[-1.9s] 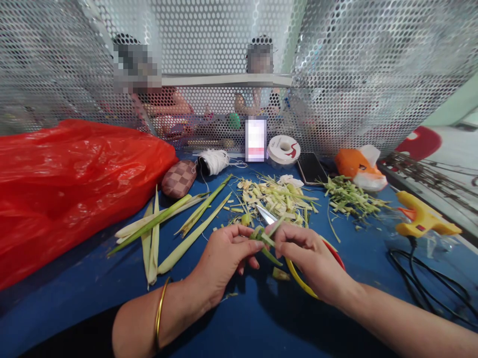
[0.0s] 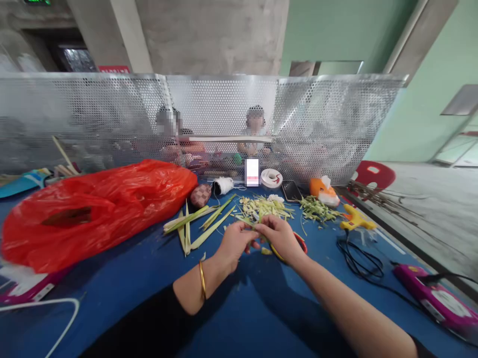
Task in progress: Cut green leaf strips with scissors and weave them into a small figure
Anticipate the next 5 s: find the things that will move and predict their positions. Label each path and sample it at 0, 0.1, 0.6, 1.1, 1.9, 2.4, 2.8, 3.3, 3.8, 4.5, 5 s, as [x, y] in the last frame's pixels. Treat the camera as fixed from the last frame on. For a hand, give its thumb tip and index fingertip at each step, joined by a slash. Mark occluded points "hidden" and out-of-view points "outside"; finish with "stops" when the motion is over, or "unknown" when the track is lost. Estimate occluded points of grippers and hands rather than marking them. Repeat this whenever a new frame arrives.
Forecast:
woven green leaf strips: [252, 227] [251, 231] [257, 234] [255, 234] [250, 232] [263, 246] [249, 231] [249, 234] [248, 234] [255, 235] [254, 234]
left hand: [261, 233]/[259, 231] [263, 238]/[262, 234] [260, 240]/[258, 237] [258, 237]/[257, 236] [257, 236]/[251, 234] [268, 255]/[265, 252] [257, 234]/[250, 231] [258, 237]/[253, 232] [257, 234]/[254, 228] [261, 236]/[262, 233] [255, 235]/[255, 228]
right hand: [253, 224]/[262, 230] [253, 227]/[263, 232] [259, 232]/[260, 241] [259, 233]/[261, 235] [261, 235]/[268, 248] [263, 229]/[268, 238] [258, 244]/[259, 252] [244, 260]/[251, 272] [242, 267]/[251, 280] [246, 248]/[249, 262] [246, 250]/[249, 267]

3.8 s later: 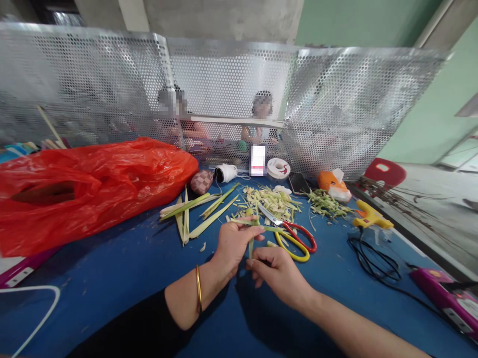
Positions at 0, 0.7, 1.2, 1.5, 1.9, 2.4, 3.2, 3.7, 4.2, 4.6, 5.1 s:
woven green leaf strips: [255, 226] [263, 227] [261, 226] [273, 243] [274, 239] [277, 244] [278, 251] [282, 249] [277, 247] [277, 250] [268, 233]
left hand: [265, 226]/[261, 219] [270, 229]/[270, 226] [263, 227]/[262, 220] [274, 247]/[281, 245] [282, 238]/[282, 241] [283, 250]/[282, 251] [288, 261]/[278, 275] [291, 261]/[284, 273] [291, 255]/[281, 261] [289, 261]/[278, 271] [279, 236]/[270, 247]
right hand: [247, 262]/[257, 277] [253, 241]/[254, 256] [253, 243]/[256, 262] [278, 226]/[274, 218] [274, 224]/[275, 215] [274, 221]/[277, 220] [269, 234]/[269, 240] [272, 228]/[274, 233] [269, 229]/[274, 235] [268, 231]/[272, 238] [278, 220]/[278, 227]

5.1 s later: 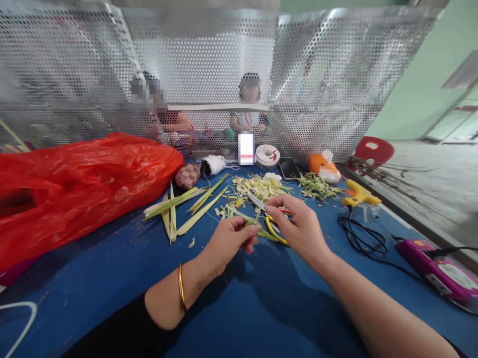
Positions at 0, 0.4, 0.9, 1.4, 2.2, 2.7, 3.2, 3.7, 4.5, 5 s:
woven green leaf strips: [254, 224] [249, 217] [245, 217] [255, 230] [261, 233] [259, 230] [260, 234] [265, 240] [260, 248] [240, 214]
left hand: [265, 226]/[257, 238] [257, 220]/[252, 229] [252, 216]/[247, 225] [258, 218]/[266, 232] [270, 238]/[268, 247] [265, 234]/[268, 239] [268, 238]/[266, 245] [270, 249]/[271, 254] [272, 253]/[269, 270] [247, 207]/[251, 209]
right hand: [264, 210]/[264, 216] [255, 227]/[266, 244] [255, 228]/[264, 244] [258, 214]/[264, 226] [261, 215]/[263, 224] [260, 216]/[265, 227] [259, 216]/[264, 227] [260, 216]/[259, 220] [251, 231]/[255, 240] [249, 232]/[251, 238]

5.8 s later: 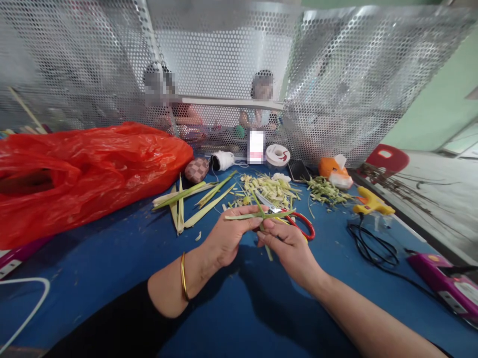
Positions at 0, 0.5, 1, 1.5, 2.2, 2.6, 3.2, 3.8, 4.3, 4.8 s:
woven green leaf strips: [262, 216] [259, 213] [260, 212] [262, 216] [264, 217] [270, 230] [274, 231] [272, 235] [269, 228] [271, 230]
left hand: [268, 219]/[270, 211] [265, 216]/[260, 210] [262, 216]/[267, 211] [259, 218]/[267, 222] [270, 223]/[273, 219] [272, 227]/[278, 232] [276, 237]/[274, 247] [281, 238]/[275, 255] [276, 228]/[278, 237] [273, 225]/[278, 235]
right hand: [259, 232]/[260, 248] [257, 231]/[258, 247] [259, 220]/[259, 239] [261, 225]/[265, 246] [279, 209]/[276, 216] [268, 216]/[274, 224] [269, 219]/[280, 230] [270, 217]/[279, 228] [268, 214]/[269, 224] [271, 209]/[269, 221]

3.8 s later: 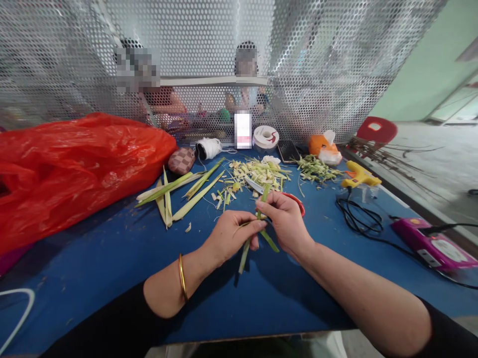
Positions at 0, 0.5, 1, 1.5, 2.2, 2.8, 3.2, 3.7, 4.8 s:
woven green leaf strips: [259, 219] [256, 213] [258, 214] [244, 198] [243, 201] [242, 198] [244, 202] [242, 203] [256, 228]
left hand: [267, 221]/[263, 238] [263, 212]/[265, 220] [259, 209]/[265, 218] [251, 203]/[255, 193] [249, 203]/[251, 195] [248, 202]/[249, 195] [252, 204]/[248, 205] [249, 203]/[246, 204] [263, 225]/[255, 240]
right hand: [256, 201]/[266, 211] [253, 199]/[255, 209] [256, 193]/[256, 205] [245, 213]/[245, 221] [246, 216]/[261, 230] [259, 196]/[260, 201] [249, 211]/[259, 226] [248, 215]/[257, 230] [252, 211]/[254, 219]

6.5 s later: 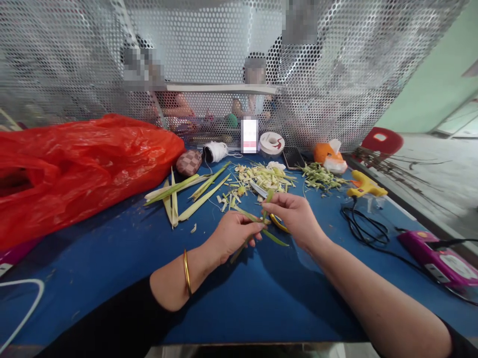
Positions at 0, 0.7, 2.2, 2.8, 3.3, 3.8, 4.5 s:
woven green leaf strips: [264, 222] [257, 218] [260, 218] [262, 223] [251, 204] [252, 199] [247, 203]
left hand: [264, 225]/[267, 231] [262, 221]/[262, 226] [267, 219]/[264, 225] [271, 224]/[268, 231] [257, 210]/[254, 201] [244, 193]/[252, 195] [254, 204]/[254, 198]
right hand: [261, 206]/[268, 214] [256, 212]/[266, 222] [261, 204]/[265, 212] [262, 203]/[264, 210] [250, 220]/[261, 233] [257, 210]/[264, 224] [252, 207]/[247, 202]

